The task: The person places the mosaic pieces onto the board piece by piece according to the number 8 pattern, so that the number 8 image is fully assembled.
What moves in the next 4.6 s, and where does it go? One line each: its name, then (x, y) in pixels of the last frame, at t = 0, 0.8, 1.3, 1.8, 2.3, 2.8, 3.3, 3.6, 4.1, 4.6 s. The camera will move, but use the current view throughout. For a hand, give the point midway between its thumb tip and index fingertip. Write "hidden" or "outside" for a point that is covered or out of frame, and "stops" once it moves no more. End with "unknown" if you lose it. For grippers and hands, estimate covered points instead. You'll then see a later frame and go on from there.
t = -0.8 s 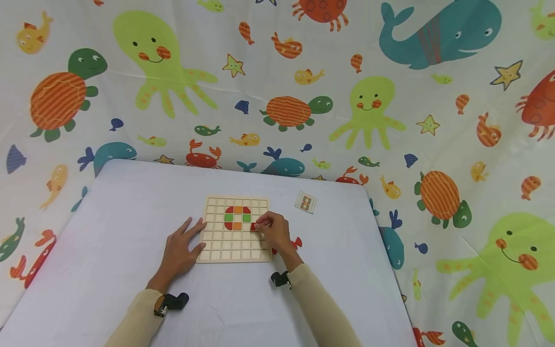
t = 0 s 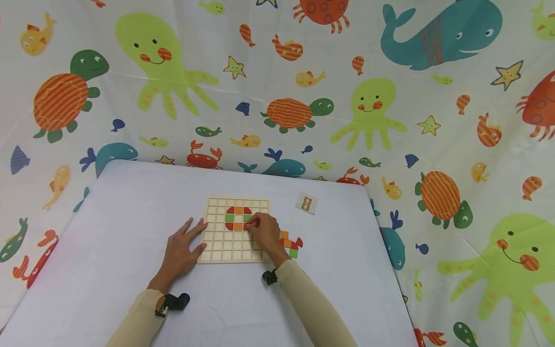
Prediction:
red quarter-circle tile: (280, 243) (280, 243) (280, 243) (280, 243) (281, 242) (282, 241) (276, 237) (260, 235) (239, 234) (229, 235)
right hand: (241, 225) (265, 222) (281, 225) (282, 231) (280, 241) (278, 243) (273, 237) (257, 235) (236, 235) (225, 234)

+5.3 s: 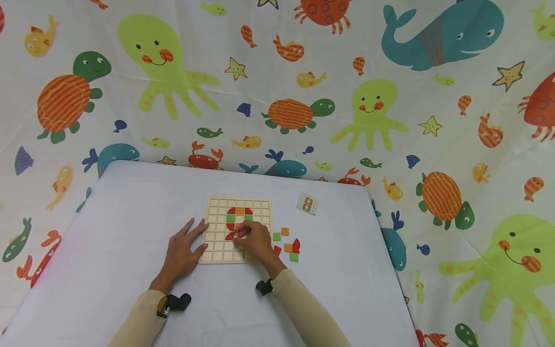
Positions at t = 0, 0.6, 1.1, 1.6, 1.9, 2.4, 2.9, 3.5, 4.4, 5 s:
orange square tile: (284, 231) (285, 231) (285, 231) (285, 231) (281, 228) (254, 231) (240, 236) stops
right hand: (229, 237) (261, 228) (279, 229) (280, 230) (276, 228) (250, 231) (235, 235) (234, 235) (273, 230) (295, 237)

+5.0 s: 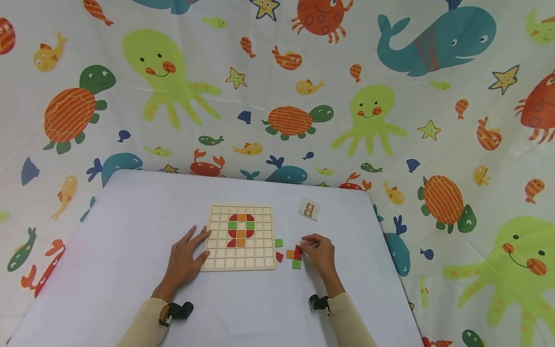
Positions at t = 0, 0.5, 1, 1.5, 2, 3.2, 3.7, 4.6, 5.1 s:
red quarter-circle tile: (298, 250) (298, 249) (297, 251) (282, 243) (258, 240) (249, 242) stops
right hand: (297, 242) (295, 250) (293, 253) (280, 245) (255, 241) (260, 238) (280, 238) (273, 243) (267, 239)

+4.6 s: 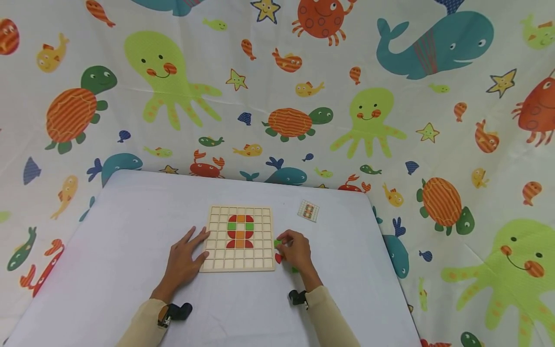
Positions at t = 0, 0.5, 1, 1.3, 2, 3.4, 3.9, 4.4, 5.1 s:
green square tile: (277, 243) (270, 241) (253, 244) (237, 251) (229, 253) stops
right hand: (272, 244) (267, 240) (248, 243) (234, 249) (225, 251) (285, 254) (291, 264) (291, 269) (286, 266)

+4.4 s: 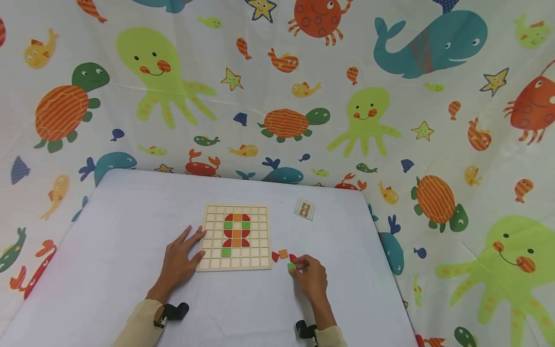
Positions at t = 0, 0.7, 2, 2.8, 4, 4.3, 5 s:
green square tile: (291, 267) (284, 264) (248, 250) stops
right hand: (288, 268) (283, 265) (244, 250) (241, 251) (284, 250) (288, 256) (282, 252)

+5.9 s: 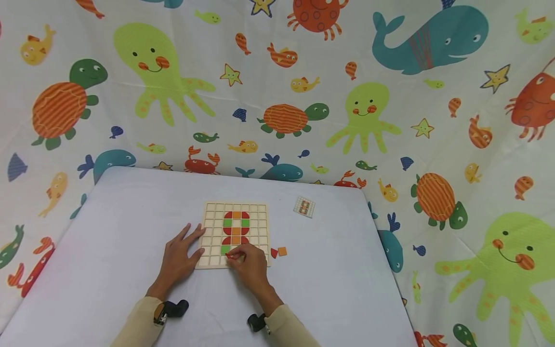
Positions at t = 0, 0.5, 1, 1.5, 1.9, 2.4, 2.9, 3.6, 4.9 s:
orange square tile: (282, 251) (282, 251) (282, 251) (282, 251) (282, 251) (282, 251) (283, 250) (281, 248) (235, 258)
right hand: (222, 258) (215, 262) (218, 259) (222, 257) (246, 249) (275, 249) (278, 253) (278, 248) (232, 257)

